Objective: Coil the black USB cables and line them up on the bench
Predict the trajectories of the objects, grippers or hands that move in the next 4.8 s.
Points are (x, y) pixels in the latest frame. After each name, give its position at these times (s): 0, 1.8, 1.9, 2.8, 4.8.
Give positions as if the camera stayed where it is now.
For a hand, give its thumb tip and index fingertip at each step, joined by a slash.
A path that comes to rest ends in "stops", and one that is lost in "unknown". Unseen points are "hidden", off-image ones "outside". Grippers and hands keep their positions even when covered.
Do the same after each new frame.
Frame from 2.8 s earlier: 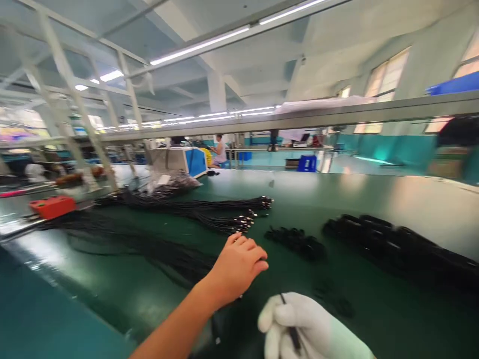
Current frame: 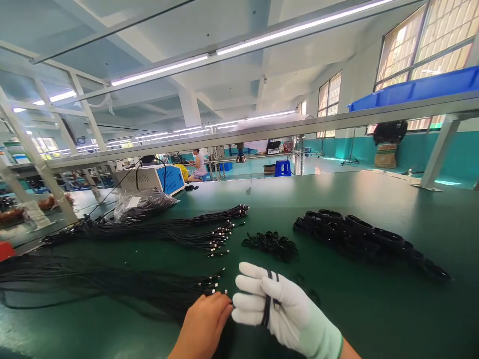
black USB cable: (268, 302) (258, 328) (264, 317) (253, 351) outside
right hand: (265, 282)/(260, 282) (256, 304)/(239, 293) (258, 291)/(243, 280) (244, 340)/(241, 345) unknown

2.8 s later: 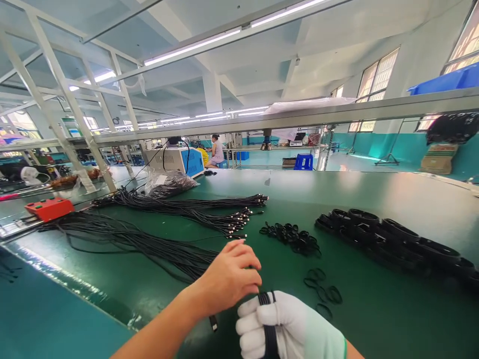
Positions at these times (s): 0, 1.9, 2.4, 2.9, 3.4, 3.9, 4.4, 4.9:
black USB cable: (269, 327) (287, 342) (283, 343) (275, 320) (282, 305) (275, 305) (269, 311) (268, 297)
left hand: (260, 281)/(256, 284) (265, 325)/(282, 321) (276, 326)/(293, 327) (260, 298)/(280, 308) (265, 285)/(273, 276) (263, 290)/(268, 284) (253, 289)/(272, 288) (266, 330)/(262, 332)

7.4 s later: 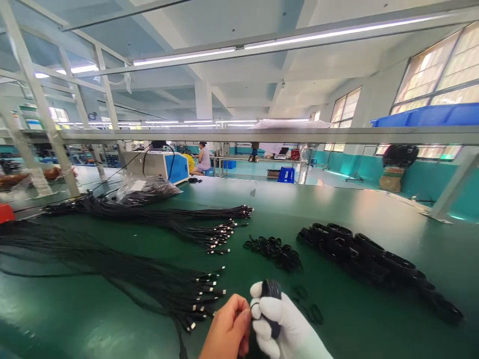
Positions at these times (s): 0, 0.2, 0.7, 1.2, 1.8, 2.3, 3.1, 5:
black USB cable: (269, 304) (273, 308) (269, 302) (253, 328) (267, 321) (257, 334) (245, 320) hidden
left hand: (254, 303)/(246, 321) (243, 305)/(238, 321) unknown
right hand: (260, 301)/(252, 292) (264, 326)/(249, 315) (253, 324)/(246, 297) unknown

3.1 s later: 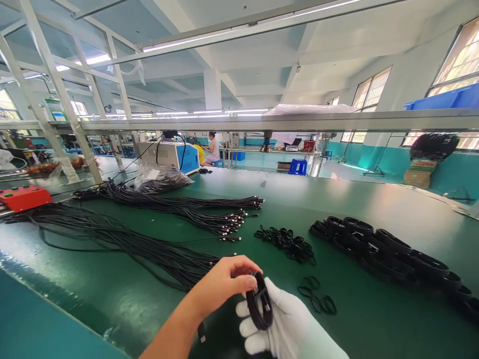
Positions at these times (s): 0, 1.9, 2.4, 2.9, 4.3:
black USB cable: (259, 301) hidden hidden hidden (357, 262)
black USB cable: hidden hidden (205, 239) (253, 253) (271, 320)
left hand: (257, 283)/(262, 277) (228, 302)/(233, 305) (210, 238)/(207, 233) (234, 247)/(242, 249) (257, 312)/(248, 318)

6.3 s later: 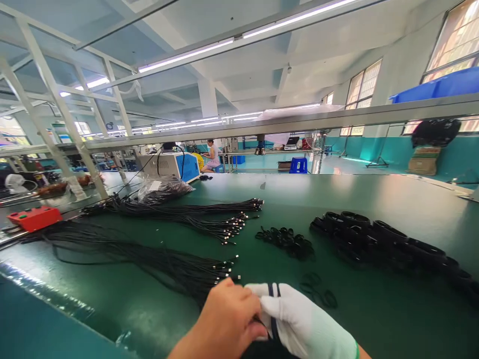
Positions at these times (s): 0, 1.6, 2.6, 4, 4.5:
black USB cable: (273, 311) (272, 302) (266, 331) (276, 337) (280, 342)
left hand: (263, 313)/(254, 319) (243, 284)/(248, 297) (259, 309)/(255, 302) (253, 321)/(269, 321) (270, 323)/(287, 327)
right hand: (260, 297)/(249, 293) (271, 281)/(256, 269) (258, 324)/(251, 319) unknown

